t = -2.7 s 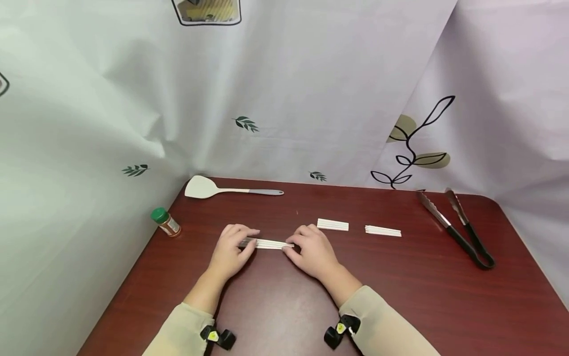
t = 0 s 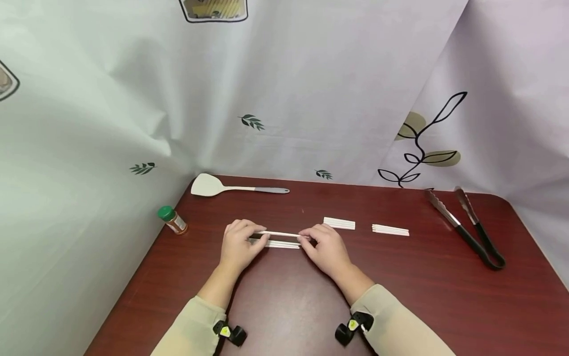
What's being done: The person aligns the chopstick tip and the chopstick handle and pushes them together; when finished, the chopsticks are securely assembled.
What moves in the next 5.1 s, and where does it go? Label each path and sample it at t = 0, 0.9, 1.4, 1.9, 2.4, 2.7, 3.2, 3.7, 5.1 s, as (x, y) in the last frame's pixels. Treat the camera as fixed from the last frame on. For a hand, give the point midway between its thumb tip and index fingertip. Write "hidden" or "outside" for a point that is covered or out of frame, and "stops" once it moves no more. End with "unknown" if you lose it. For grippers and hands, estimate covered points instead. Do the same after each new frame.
white chopstick handle: (261, 232) (279, 230) (294, 229) (302, 229) (314, 230) (323, 232) (342, 236) (345, 239) (351, 248)
white chopstick tip: (292, 235) (311, 233) (326, 233) (334, 234) (347, 235) (356, 237) (376, 241) (379, 244) (381, 254)
left hand: (261, 234) (282, 231) (296, 231) (305, 232) (318, 233) (327, 235) (345, 240) (349, 244) (353, 252)
right hand: (295, 240) (315, 237) (330, 239) (340, 239) (353, 241) (364, 242) (384, 246) (379, 248) (368, 257)

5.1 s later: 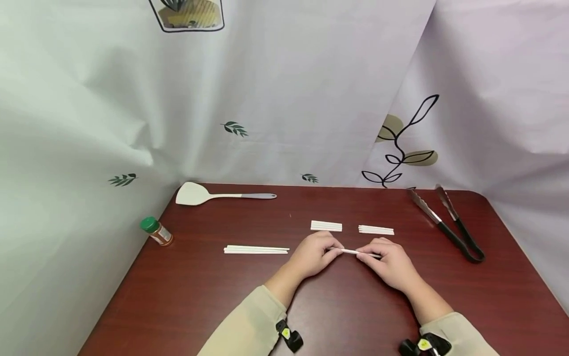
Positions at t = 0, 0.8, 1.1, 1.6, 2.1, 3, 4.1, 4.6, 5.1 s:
white chopstick handle: (338, 249) (333, 249) (334, 248) (330, 245) (332, 245) (326, 230) stops
white chopstick tip: (367, 254) (365, 253) (365, 253) (375, 250) (373, 249) (375, 236) stops
left hand: (340, 254) (341, 253) (341, 252) (335, 248) (338, 249) (331, 231) stops
right hand: (355, 258) (357, 258) (357, 257) (369, 252) (365, 251) (368, 240) (369, 235) stops

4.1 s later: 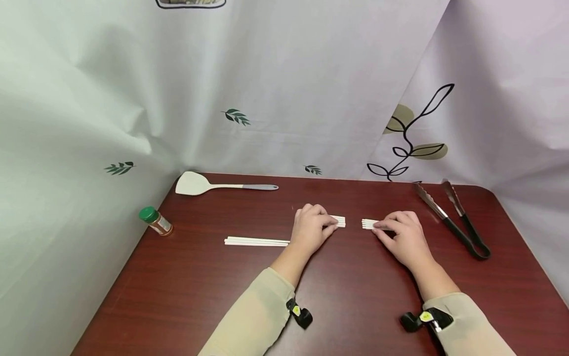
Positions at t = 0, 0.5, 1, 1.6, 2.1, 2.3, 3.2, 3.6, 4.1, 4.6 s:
left hand: (335, 226) (335, 226) (334, 226) (336, 225) (334, 234) (330, 237) (307, 244) (280, 244) (252, 241) (244, 237)
right hand: (374, 230) (374, 230) (375, 231) (375, 232) (369, 233) (364, 233) (329, 237) (312, 240) (290, 244) (279, 246)

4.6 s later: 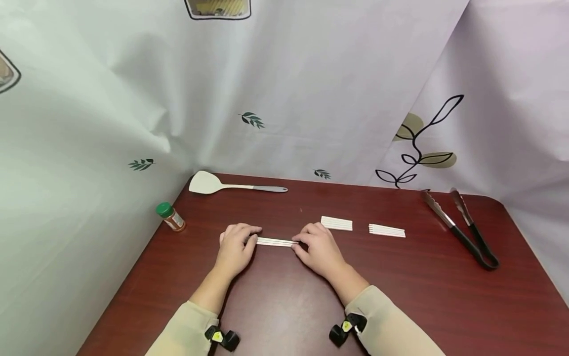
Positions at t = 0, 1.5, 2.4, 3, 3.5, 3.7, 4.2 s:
white chopstick handle: (258, 238) (255, 236) (260, 238) (282, 239) (300, 241) (306, 240) (325, 241)
white chopstick tip: (283, 241) (285, 236) (291, 240) (314, 242) (332, 245) (338, 245) (358, 246)
left hand: (254, 235) (255, 240) (262, 241) (284, 243) (302, 244) (308, 244) (328, 245)
right hand: (288, 246) (292, 240) (295, 244) (319, 247) (337, 250) (344, 250) (365, 251)

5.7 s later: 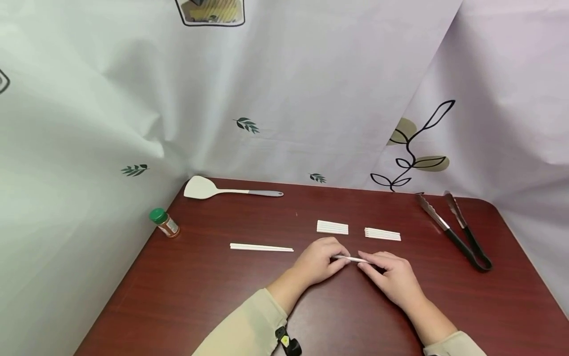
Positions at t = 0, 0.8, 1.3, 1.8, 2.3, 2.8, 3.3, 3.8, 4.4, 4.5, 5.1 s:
white chopstick handle: (340, 256) (341, 258) (342, 257) (342, 257) (338, 255) (340, 256) (333, 241) (334, 233) stops
white chopstick tip: (371, 262) (371, 263) (371, 263) (372, 264) (381, 259) (380, 256) (385, 250) (385, 244) (383, 236) stops
left hand: (348, 263) (348, 264) (347, 264) (347, 264) (345, 261) (346, 261) (338, 244) (339, 237) stops
right hand: (358, 263) (358, 264) (359, 265) (359, 265) (370, 260) (370, 258) (375, 252) (375, 247) (373, 238) stops

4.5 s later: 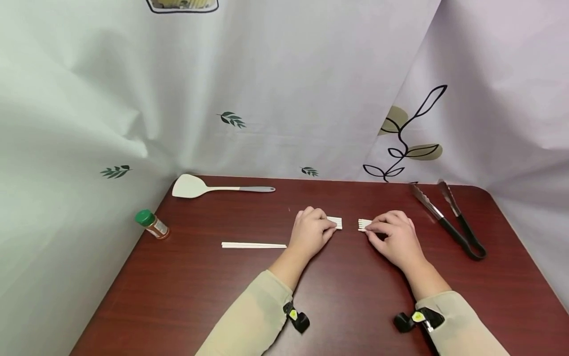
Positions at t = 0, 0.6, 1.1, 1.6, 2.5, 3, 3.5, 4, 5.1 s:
left hand: (333, 229) (335, 229) (335, 229) (334, 228) (323, 240) (313, 241) (295, 243) (262, 241) (232, 244)
right hand: (366, 233) (368, 231) (367, 232) (367, 232) (357, 236) (347, 237) (325, 242) (295, 248) (267, 247)

